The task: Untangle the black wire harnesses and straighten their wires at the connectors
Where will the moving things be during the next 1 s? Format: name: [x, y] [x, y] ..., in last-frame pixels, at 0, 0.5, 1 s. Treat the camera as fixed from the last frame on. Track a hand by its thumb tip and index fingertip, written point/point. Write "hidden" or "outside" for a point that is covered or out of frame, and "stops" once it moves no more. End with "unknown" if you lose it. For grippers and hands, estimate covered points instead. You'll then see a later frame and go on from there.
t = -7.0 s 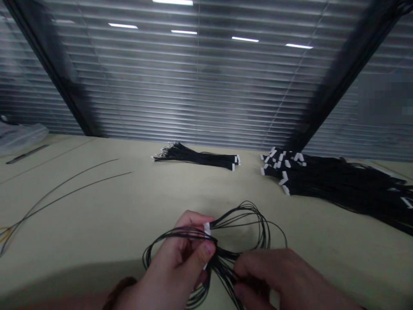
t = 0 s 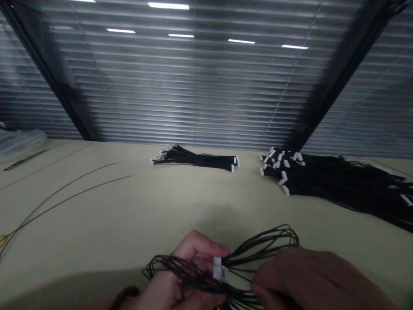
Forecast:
looped black wire harness with white connectors: [226, 277] [229, 282] [210, 240]
left hand: [227, 291]/[229, 262] [227, 292]/[231, 278] [213, 226]/[206, 218]

